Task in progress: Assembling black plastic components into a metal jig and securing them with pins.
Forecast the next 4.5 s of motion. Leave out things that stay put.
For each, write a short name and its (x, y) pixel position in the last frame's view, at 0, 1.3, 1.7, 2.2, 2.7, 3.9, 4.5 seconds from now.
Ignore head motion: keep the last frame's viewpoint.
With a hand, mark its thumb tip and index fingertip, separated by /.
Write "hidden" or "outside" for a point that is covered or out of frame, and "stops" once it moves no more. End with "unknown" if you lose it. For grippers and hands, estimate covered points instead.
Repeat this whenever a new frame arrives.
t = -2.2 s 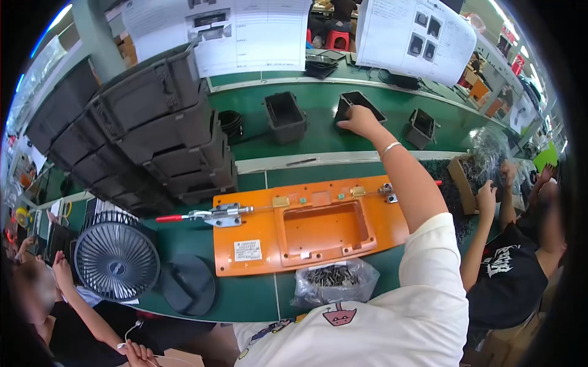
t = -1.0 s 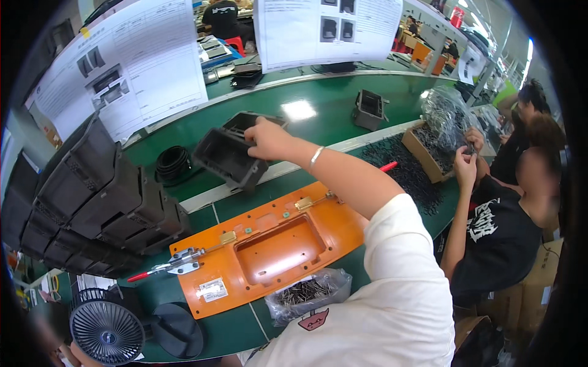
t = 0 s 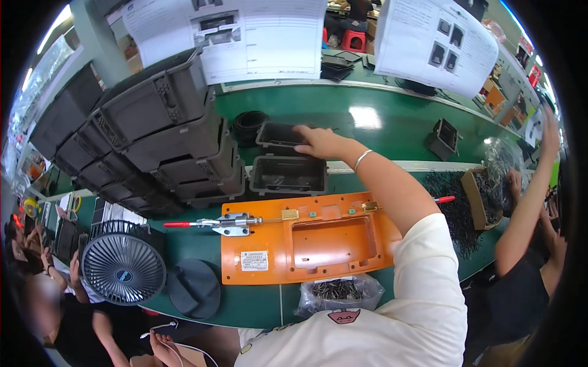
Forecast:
black plastic housing: (285, 137) (320, 158) (376, 242) (314, 320) (352, 235) (330, 241) (332, 240)
small gray plastic latch: hidden hidden hidden (444, 249) (444, 249) (446, 226) (342, 263)
left hand: (148, 333)/(150, 329) (214, 342)/(217, 342) (234, 340)/(235, 343) (289, 288)/(326, 267) (333, 264)/(290, 241) (313, 269)/(303, 249) (344, 275)/(345, 263)
right hand: (296, 146)/(298, 140) (350, 194)/(352, 178) (410, 272)/(414, 262) (365, 310)/(354, 313) (377, 280)/(391, 230) (439, 228)/(443, 222) (344, 267)/(348, 260)

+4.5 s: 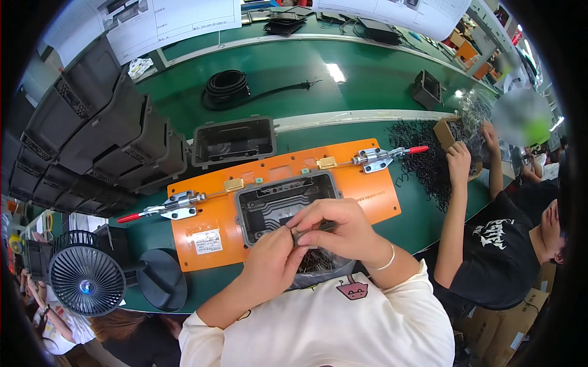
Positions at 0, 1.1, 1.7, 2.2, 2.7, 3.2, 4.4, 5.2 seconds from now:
small gray plastic latch: (298, 236) (323, 154) (322, 155) (311, 162) stops
left hand: (306, 247)/(305, 233) (182, 286)/(166, 271) (184, 275)/(168, 262) (304, 250)/(302, 230) (339, 233)/(320, 190) (334, 224)/(311, 197) (339, 226)/(324, 185) (341, 227)/(320, 194)
right hand: (302, 239)/(305, 231) (316, 160)/(319, 153) (318, 162)/(318, 154) (339, 193)/(336, 187) (324, 267)/(313, 263) (333, 162)/(336, 159) (236, 183)/(236, 177) (249, 170)/(240, 162)

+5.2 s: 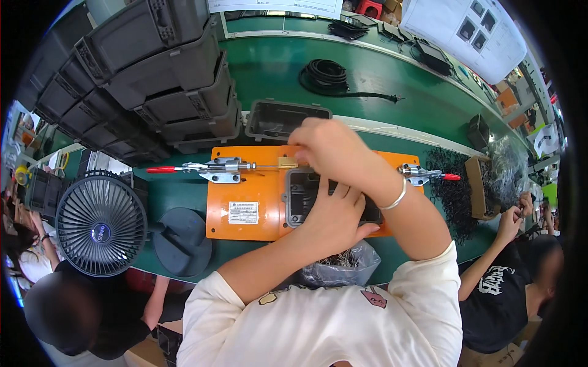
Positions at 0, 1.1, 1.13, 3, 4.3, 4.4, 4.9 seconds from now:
small gray plastic latch: hidden hidden hidden (309, 220) (304, 160) stops
left hand: (375, 228)/(362, 194) (368, 234)/(356, 205) (368, 234)/(357, 204) (317, 242)/(310, 232) (316, 235)/(312, 222) (293, 222)/(287, 210) (248, 197)/(249, 193)
right hand: (304, 153)/(297, 143) (382, 146)/(392, 155) (383, 147)/(393, 156) (312, 232)/(315, 215) (303, 162)/(309, 147) (304, 162)/(310, 144) (317, 156)/(325, 142)

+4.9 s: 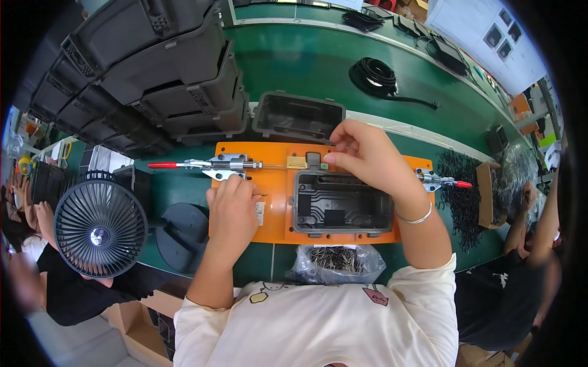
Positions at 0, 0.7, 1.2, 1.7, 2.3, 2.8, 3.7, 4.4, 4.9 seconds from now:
black plastic housing: (343, 202) (343, 202) (343, 202) (343, 202) (343, 202) (343, 202) (356, 209) (360, 78) (376, 76)
small gray plastic latch: (313, 160) (313, 160) (311, 159) (312, 158) (312, 158) (311, 159) (293, 150) hidden hidden
red-handled toggle clamp: (208, 165) (208, 165) (206, 165) (209, 164) (235, 164) (210, 165) stops
thin metal pin: (261, 195) (235, 174) hidden hidden hidden hidden hidden hidden hidden
left hand: (254, 196)/(255, 191) (243, 178)/(236, 171) (155, 165)/(163, 158) (124, 131)/(140, 144) (234, 109)/(225, 141) (151, 128)/(139, 131) (290, 187)/(273, 195) (322, 205)/(314, 205) (322, 208)/(313, 207)
right hand: (329, 156)/(338, 142) (324, 156)/(329, 149) (312, 169)/(317, 153) (312, 168)/(321, 153) (310, 167)/(319, 154) (381, 155)/(396, 150) (390, 239)/(417, 249) (388, 81)/(394, 84) (338, 116)/(336, 111)

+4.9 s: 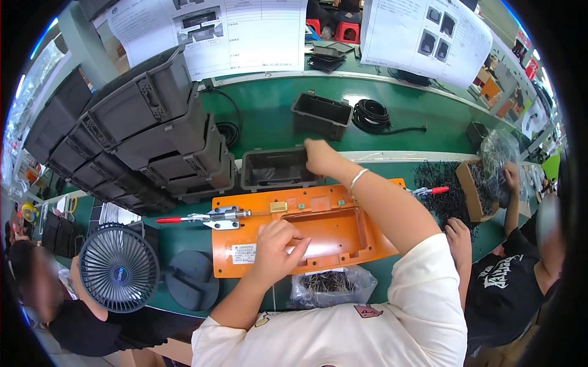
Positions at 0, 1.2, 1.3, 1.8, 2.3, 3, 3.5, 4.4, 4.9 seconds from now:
black plastic housing: (278, 169) (318, 220) (314, 227) (322, 225) (327, 231) (333, 229) (326, 231) (322, 232) (321, 234)
small gray plastic latch: hidden (427, 217) (427, 217) (427, 217) (415, 225) (391, 239) (353, 194) (348, 197) (345, 195)
left hand: (306, 241)/(298, 241) (213, 223)/(254, 191) (244, 228)/(268, 201) (266, 215)/(268, 202) (283, 236)/(280, 218) (333, 271)/(336, 264) (347, 255)/(342, 224) (348, 258)/(338, 231) (342, 256)/(339, 233)
right hand: (312, 160)/(310, 155) (340, 247)/(335, 240) (337, 256)/(330, 247) (343, 256)/(337, 235) (427, 214)/(430, 208) (391, 242)/(394, 236) (350, 193)/(353, 188) (342, 195)/(348, 178) (336, 292)/(330, 284)

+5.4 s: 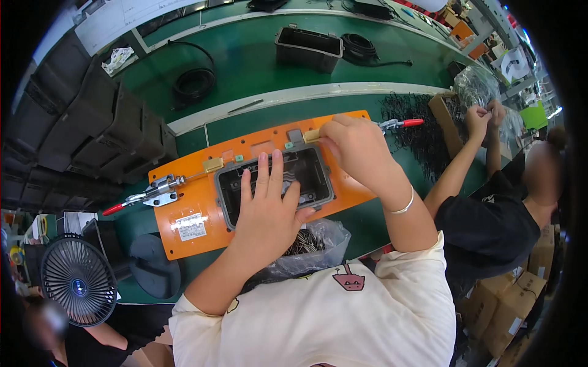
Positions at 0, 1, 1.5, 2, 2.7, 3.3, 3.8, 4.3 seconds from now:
small gray plastic latch: hidden hidden hidden hidden (380, 195) (351, 204) (246, 149) (239, 158)
red-handled toggle clamp: (393, 125) (378, 127) (361, 128) (378, 127) stops
left hand: (309, 211)/(294, 185) (301, 151)/(294, 130) (302, 161)/(294, 137) (202, 240)/(191, 234) (203, 233)/(198, 226) (264, 258)/(260, 248) (255, 221)/(239, 201) (267, 221)/(258, 208)
right hand: (327, 141)/(328, 136) (440, 76)/(426, 94) (354, 93)/(352, 76) (365, 170)/(369, 163) (392, 187)/(398, 175) (357, 206)/(361, 194) (248, 154)/(244, 143) (233, 158)/(240, 148)

